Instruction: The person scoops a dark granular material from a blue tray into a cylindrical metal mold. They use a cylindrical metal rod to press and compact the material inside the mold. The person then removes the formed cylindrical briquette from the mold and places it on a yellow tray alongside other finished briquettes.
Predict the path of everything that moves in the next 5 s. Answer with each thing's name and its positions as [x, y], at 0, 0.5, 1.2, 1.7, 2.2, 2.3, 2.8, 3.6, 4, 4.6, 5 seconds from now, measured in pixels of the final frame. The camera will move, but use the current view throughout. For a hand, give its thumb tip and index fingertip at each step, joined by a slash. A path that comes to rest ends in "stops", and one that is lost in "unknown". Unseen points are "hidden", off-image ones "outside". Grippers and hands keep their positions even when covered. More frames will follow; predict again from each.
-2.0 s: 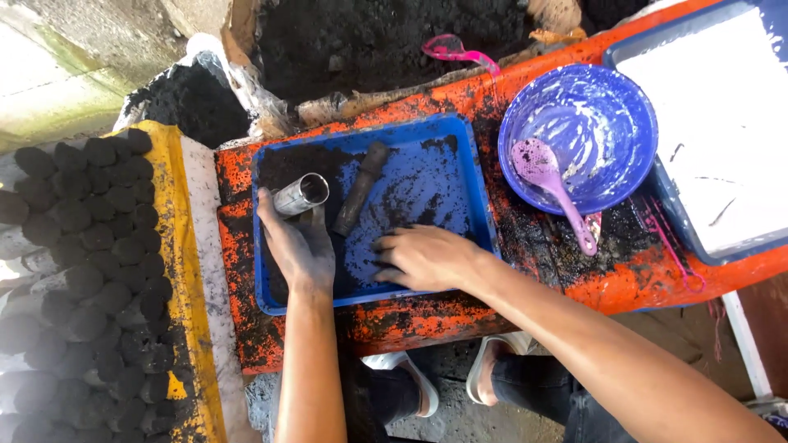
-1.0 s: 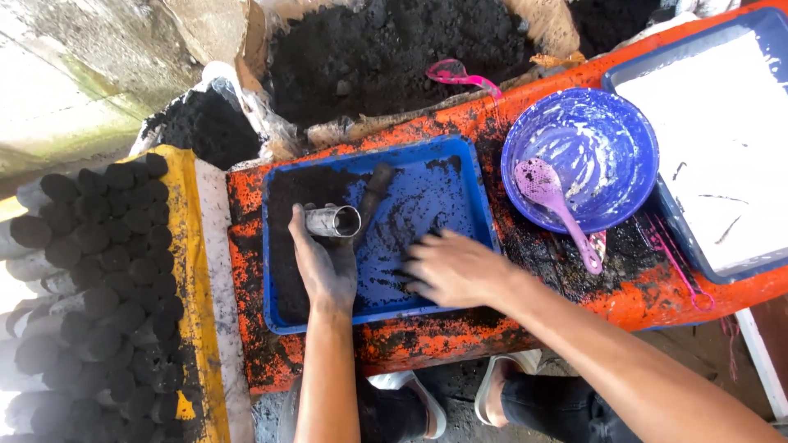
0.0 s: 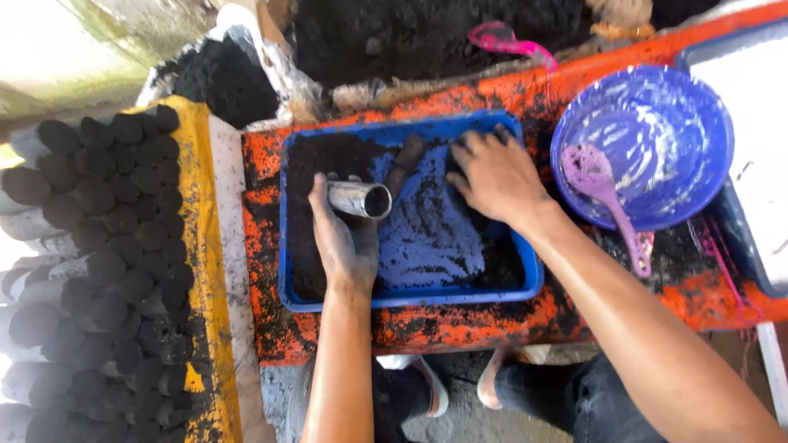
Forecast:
cylindrical metal mold: [359, 199] [350, 198] [343, 201] [337, 204] [331, 202] [331, 203] [329, 203] [321, 203] [313, 200] [322, 198] [318, 191]
dark granular charcoal mix: [323, 172] [323, 172] [323, 172] [323, 172] [323, 172] [323, 172] [323, 172] [459, 271] [475, 267] [456, 263] [454, 259]
left hand: [317, 173]/[338, 176] [303, 173]/[325, 179] [297, 172]/[318, 175] [289, 175]/[312, 178] [285, 173]/[305, 178] [284, 174]/[305, 179] [284, 175]/[305, 181] [272, 179]/[293, 176] [264, 185]/[286, 180] [271, 178]/[292, 175] [267, 175]/[289, 173]
right hand: [451, 180]/[455, 152] [490, 274]/[498, 272] [437, 303]/[425, 296] [393, 318]/[396, 305] [377, 318]/[379, 305] [390, 314]/[397, 299] [363, 312]/[366, 294] [415, 292]/[428, 293] [347, 328]/[356, 306] [440, 276]/[440, 247] [445, 276]/[444, 251]

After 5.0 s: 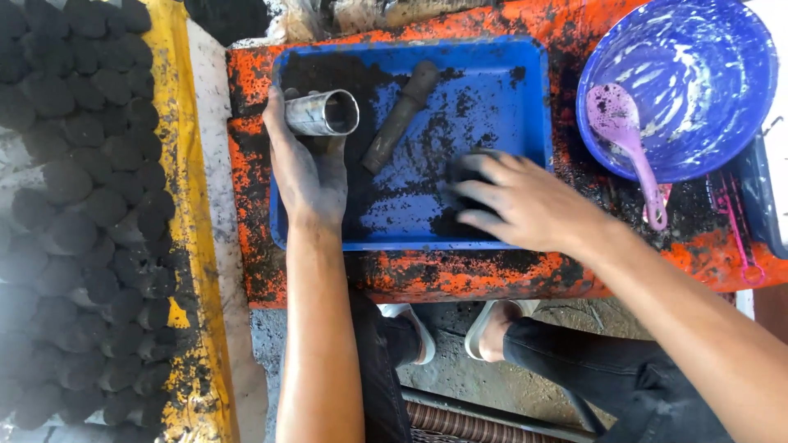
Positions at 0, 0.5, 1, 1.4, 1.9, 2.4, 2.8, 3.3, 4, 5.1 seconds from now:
cylindrical metal mold: [323, 113] [327, 117] [339, 119] [344, 118] [330, 123] [439, 156] [464, 135] [441, 141] [446, 145] [467, 149]
dark granular charcoal mix: [468, 203] [487, 219] [466, 215] [483, 217] [493, 216] [480, 183] [494, 160] [499, 221] [504, 222] [514, 99]
left hand: [265, 83]/[288, 92] [272, 101]/[290, 87] [287, 97]/[308, 86] [290, 83]/[313, 86] [275, 87]/[301, 96] [431, 125]/[453, 121] [476, 177]/[467, 119] [461, 163]/[431, 127] [464, 169]/[436, 127] [475, 175]/[452, 136]
right hand: [456, 221]/[455, 196] [463, 247]/[467, 237] [403, 243]/[412, 229] [434, 257]/[437, 238] [485, 247]/[483, 217] [435, 181]/[442, 128] [457, 159]/[467, 115] [476, 258]/[478, 219] [480, 236]/[484, 237] [526, 36]/[507, 57]

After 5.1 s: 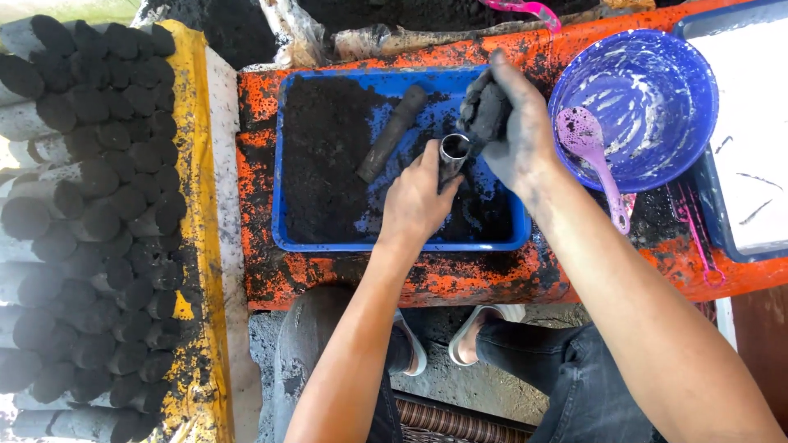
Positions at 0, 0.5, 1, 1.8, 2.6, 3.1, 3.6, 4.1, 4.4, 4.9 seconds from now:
cylindrical metal mold: [452, 158] [442, 167] [439, 172] [444, 170] [398, 166] [396, 155] [403, 153] [413, 158] stops
dark granular charcoal mix: [489, 112] [458, 131] [449, 154] [481, 204] [474, 219] [488, 190] [491, 201] [483, 215] [478, 220] [466, 217]
left hand: [460, 180]/[439, 145] [456, 183]/[432, 147] [448, 188]/[438, 169] [456, 193]/[439, 167] [408, 190]/[399, 182] [412, 177]/[397, 171] [426, 176]/[390, 146] [429, 179]/[397, 145] [429, 175]/[398, 139] [431, 181]/[399, 148]
right hand: [494, 60]/[482, 77] [420, 113]/[432, 128] [424, 143]/[420, 143] [454, 136]/[439, 120] [430, 174]/[423, 137] [441, 226]/[414, 218] [395, 265]/[407, 248] [448, 183]/[456, 150] [472, 239]/[477, 223] [454, 231]/[464, 229]

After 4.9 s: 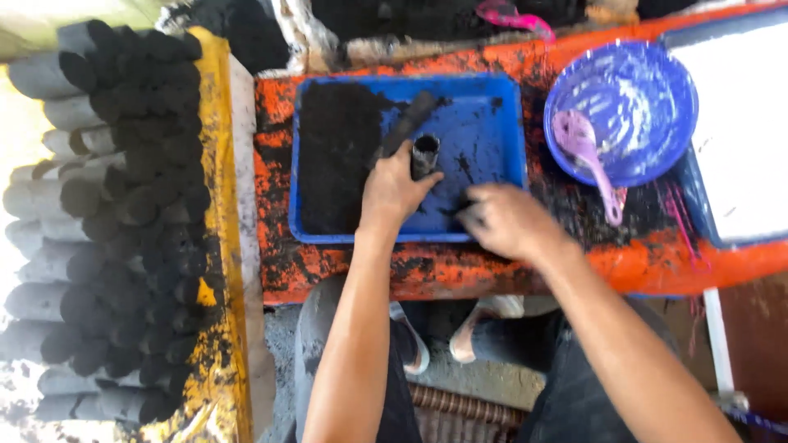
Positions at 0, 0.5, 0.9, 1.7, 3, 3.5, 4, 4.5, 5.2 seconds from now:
cylindrical metal mold: [425, 156] [441, 187] [445, 195] [458, 197] [465, 192] [443, 201] [431, 180] [417, 173] [419, 174]
dark granular charcoal mix: [474, 212] [495, 227] [502, 226] [494, 229] [490, 157] [465, 187] [482, 222] [489, 209] [470, 207]
left hand: [444, 178]/[413, 148] [464, 207]/[439, 175] [464, 215]/[437, 187] [478, 218]/[442, 186] [477, 209]/[446, 190] [459, 212]/[439, 202] [446, 199]/[421, 193] [443, 188]/[412, 179] [436, 187]/[413, 173]
right hand: [463, 224]/[472, 223] [490, 270]/[483, 235] [493, 257]/[485, 236] [478, 255]/[482, 237] [500, 119]/[484, 148] [457, 181]/[445, 171] [458, 245]/[455, 236] [432, 247]/[446, 248] [473, 204]/[448, 200]

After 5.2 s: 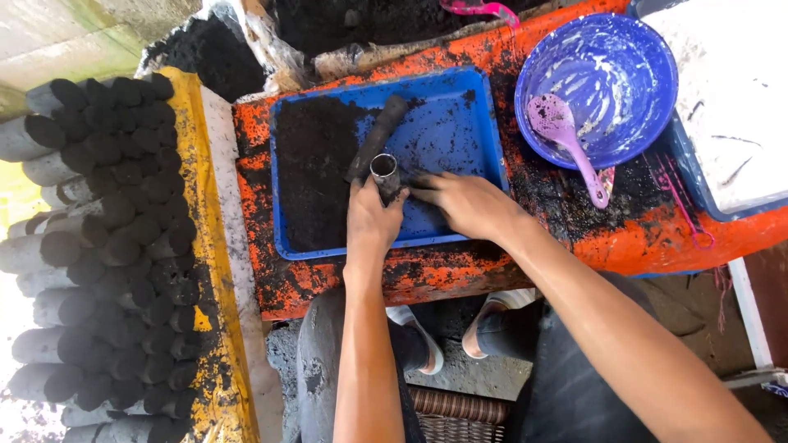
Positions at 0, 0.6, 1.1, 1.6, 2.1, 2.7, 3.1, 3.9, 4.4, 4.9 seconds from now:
cylindrical metal mold: [385, 176] [395, 176] [396, 179] [398, 178] [419, 180] [405, 191] [403, 181] stops
dark granular charcoal mix: [437, 203] [462, 212] [473, 222] [460, 217] [444, 150] [402, 179] [436, 201] [438, 215] [437, 211] [463, 210]
left hand: [403, 186]/[381, 176] [415, 189]/[393, 180] [416, 189]/[394, 179] [415, 189]/[388, 176] [426, 202]/[404, 183] [422, 200]/[403, 187] [417, 199]/[398, 190] [420, 198]/[395, 184] stops
right hand: [438, 200]/[415, 198] [450, 228]/[460, 201] [455, 249]/[461, 230] [451, 222]/[459, 233] [457, 106]/[439, 127] [381, 164]/[380, 174] [421, 220]/[412, 198] [437, 219]/[440, 220] [414, 243]/[420, 232] [446, 225]/[453, 211]

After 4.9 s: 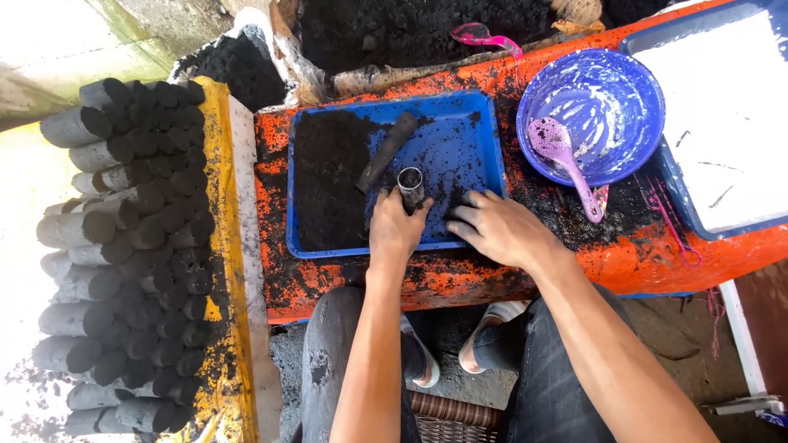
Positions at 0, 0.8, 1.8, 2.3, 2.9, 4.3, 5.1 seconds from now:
cylindrical metal mold: [411, 188] [409, 187] [416, 187] [418, 194] [431, 192] stops
dark cylindrical rod: [387, 151] [387, 151] [387, 151] [387, 151] [499, 123] [428, 157] [420, 172]
dark granular charcoal mix: [465, 215] [455, 216] [406, 166] [446, 195] stops
left hand: [429, 200]/[403, 193] [428, 201]/[402, 193] [427, 202]/[405, 193] [435, 208]/[415, 193] [446, 208]/[429, 187] [442, 210]/[421, 190] [442, 215]/[423, 198]
right hand: [450, 228]/[457, 217] [444, 217]/[464, 242] [420, 114]/[390, 136] [410, 152]/[385, 135] [486, 108]/[508, 91] [419, 158]/[453, 159] [442, 185]/[444, 178]

